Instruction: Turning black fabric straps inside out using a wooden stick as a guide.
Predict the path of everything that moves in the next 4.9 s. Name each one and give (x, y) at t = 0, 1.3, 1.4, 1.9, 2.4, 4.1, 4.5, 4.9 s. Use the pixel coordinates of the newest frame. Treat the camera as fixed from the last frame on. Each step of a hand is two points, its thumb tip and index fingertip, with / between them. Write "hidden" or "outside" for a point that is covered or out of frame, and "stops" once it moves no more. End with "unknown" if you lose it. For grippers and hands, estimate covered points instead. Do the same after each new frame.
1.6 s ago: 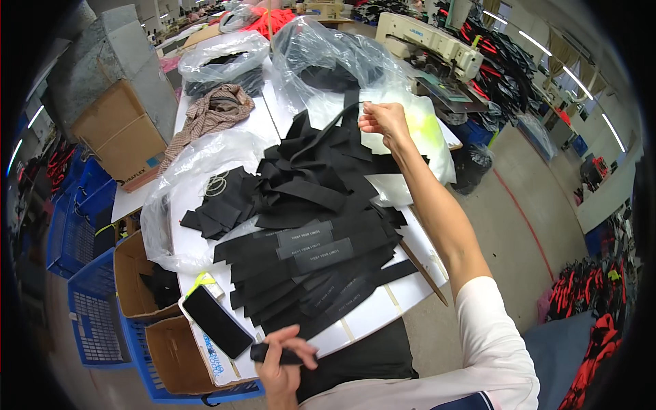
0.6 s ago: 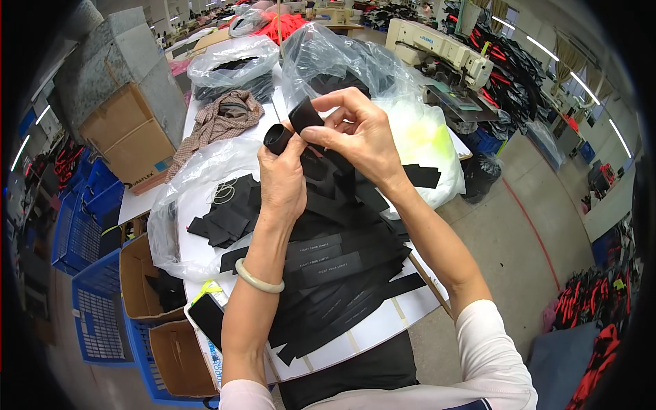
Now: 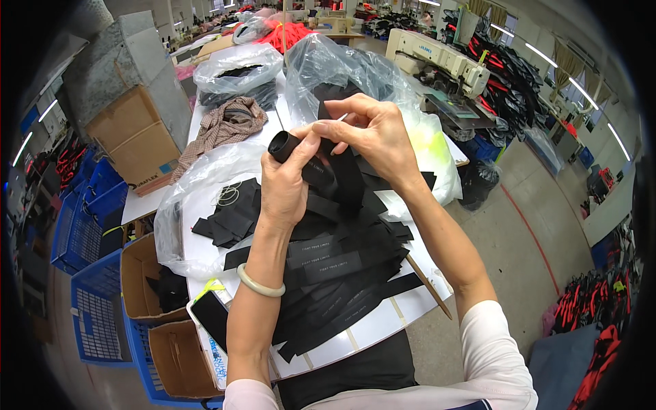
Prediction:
black printed fabric sleeve: (284, 149) (298, 179) (311, 185) (283, 169) (337, 323) (321, 336) (317, 345) (301, 339)
long black fabric strap: (346, 174) (378, 212) (383, 215) (495, 251) (387, 340) (373, 357) (365, 371) (352, 367)
long black fabric strap: (320, 176) (327, 214) (335, 225) (351, 201) (424, 279) stops
left hand: (313, 136)/(326, 130) (319, 169)/(326, 178) (336, 179)/(335, 186) (300, 160)/(303, 178) (370, 319)/(373, 313) (299, 312)/(310, 315) (303, 321)/(311, 322) (296, 316)/(303, 322)
right hand: (320, 128)/(324, 111) (369, 146)/(366, 156) (373, 154)/(373, 162) (486, 206)/(484, 207) (385, 327)/(381, 321) (373, 355)/(383, 358) (360, 367)/(371, 368) (342, 374)/(337, 351)

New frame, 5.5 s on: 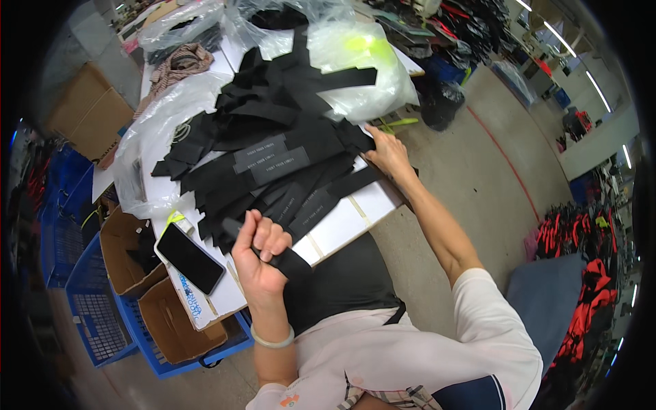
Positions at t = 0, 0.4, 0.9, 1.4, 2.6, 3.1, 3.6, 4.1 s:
black printed fabric sleeve: (256, 243) (259, 227) (224, 235) (227, 233) (288, 279) (296, 279) (306, 278) (304, 219)
long black fabric strap: (294, 266) (300, 257) (287, 256) hidden (300, 253) (344, 268) (300, 240) (305, 216)
long black fabric strap: (357, 138) (284, 66) hidden hidden hidden hidden hidden hidden
left hand: (244, 214)/(251, 218) (264, 207)/(270, 209) (212, 210)/(231, 219) (252, 206)/(263, 231) (334, 282)/(318, 286) (314, 256)/(292, 268) (329, 275)/(340, 290) (311, 229)/(329, 230)
right hand: (376, 152)/(372, 129) (297, 71)/(288, 42) (295, 275)/(283, 251) (293, 261)/(290, 244) (313, 234)/(304, 229) (316, 285)/(309, 265) (287, 225)/(290, 229) (278, 185)/(290, 190)

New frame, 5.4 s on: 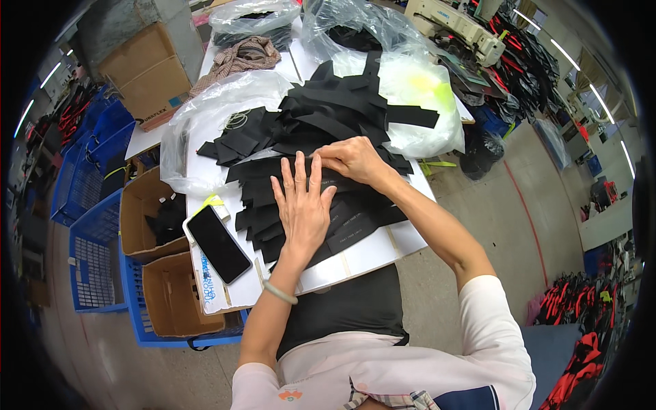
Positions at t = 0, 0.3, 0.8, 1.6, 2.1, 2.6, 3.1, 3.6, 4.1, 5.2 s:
black printed fabric sleeve: (313, 178) (320, 174) (320, 161) stops
long black fabric strap: (313, 178) (320, 171) (321, 163) stops
black printed fabric sleeve: hidden hidden hidden (297, 92) (418, 129) (340, 196) (344, 239) (350, 243) (349, 219) (343, 192)
left hand: (331, 190)/(318, 162) (330, 191)/(313, 165) (377, 264)/(366, 222) (353, 253)/(338, 219) (351, 255)/(341, 223) (343, 223)/(332, 208) (337, 228)/(343, 236) (342, 251)/(344, 246) (368, 246)/(351, 215) (346, 225)/(347, 224)
right hand: (321, 166)/(322, 158) (331, 175)/(332, 162) (339, 165)/(336, 153) (301, 120)/(305, 115) (423, 142)/(428, 143) (356, 196)/(361, 195) (373, 268)/(366, 257) (381, 253)/(366, 245) (374, 232)/(371, 223) (364, 215)/(365, 203)

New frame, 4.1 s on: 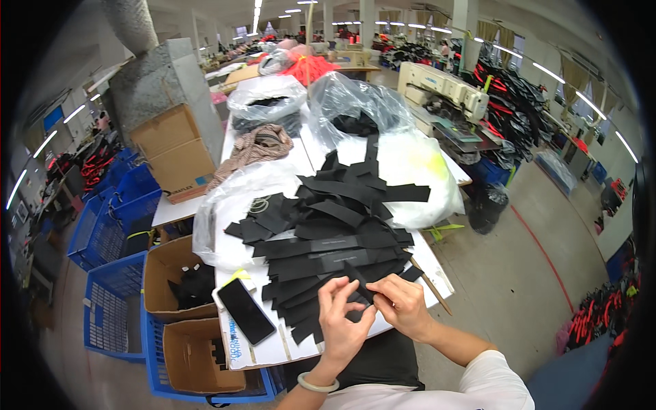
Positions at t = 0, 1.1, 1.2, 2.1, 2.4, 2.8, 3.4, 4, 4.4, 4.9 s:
black printed fabric sleeve: (358, 287) (352, 266) (354, 268) (349, 296) (352, 309) (355, 308) (351, 298) (349, 304) (346, 296) (348, 280)
left hand: (375, 307)/(359, 284) (356, 292)/(357, 291) (358, 296)/(359, 295) (337, 295)/(341, 306) (340, 298)/(339, 307) (346, 298)/(348, 303) (345, 312)/(348, 294) (342, 311)/(347, 298) (338, 306)/(342, 306) (338, 291)/(338, 283)
right hand: (379, 295)/(375, 288) (371, 283)/(370, 273) (371, 284)/(372, 272) (364, 302)/(365, 287) (363, 309)/(353, 290) (367, 306)/(363, 299) (363, 299)/(368, 293) (360, 304)/(366, 296) (346, 309)/(360, 296) (359, 289)/(367, 290)

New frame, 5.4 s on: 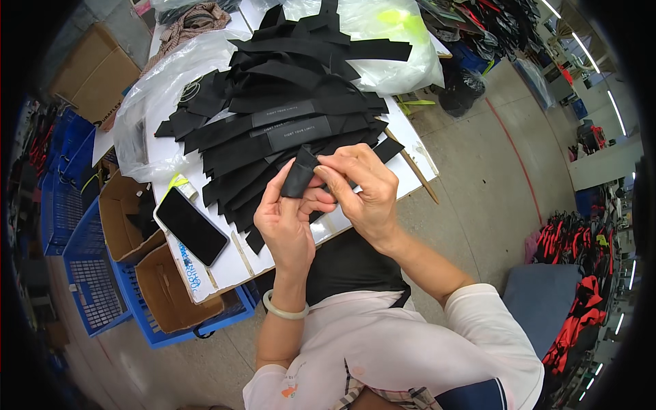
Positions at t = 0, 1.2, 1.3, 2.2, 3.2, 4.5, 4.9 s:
black printed fabric sleeve: (299, 173) (314, 199) (315, 198) (315, 196) (293, 217) (270, 192) (295, 213)
left hand: (294, 182)/(300, 161) (305, 200)/(321, 184) (306, 201)/(321, 184) (299, 203)/(308, 185) (276, 179)/(292, 159) (296, 180)/(303, 199) (270, 165)/(278, 194)
right hand: (324, 171)/(325, 160) (334, 192)/(336, 181) (332, 187)/(337, 176) (341, 199)/(345, 199) (301, 229)/(295, 232) (299, 221)/(296, 216) (323, 240)/(314, 228)

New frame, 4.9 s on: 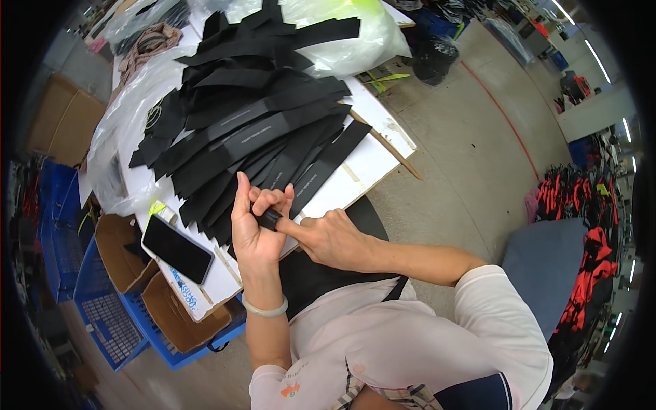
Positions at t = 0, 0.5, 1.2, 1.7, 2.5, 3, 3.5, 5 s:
black printed fabric sleeve: (268, 217) (233, 190) (226, 170) (202, 176) (178, 187) (207, 177) (230, 153) (259, 207)
wooden stick: (387, 147) (387, 147) (345, 179) (291, 189) (284, 190) (270, 185) (287, 182) hidden
left hand: (233, 175)/(245, 202) (207, 154)/(226, 177) (201, 140)/(213, 157) (226, 151)/(251, 193) (178, 169)/(214, 193) (176, 187)/(235, 179) (205, 156)/(237, 153) (264, 202)/(290, 195)
right hand: (304, 238)/(292, 228) (320, 188)/(312, 174) (435, 219)/(429, 201) (369, 224)/(360, 205) (363, 229)/(349, 213) (346, 231)/(331, 220) (368, 226)/(358, 217) (234, 152)/(231, 145)

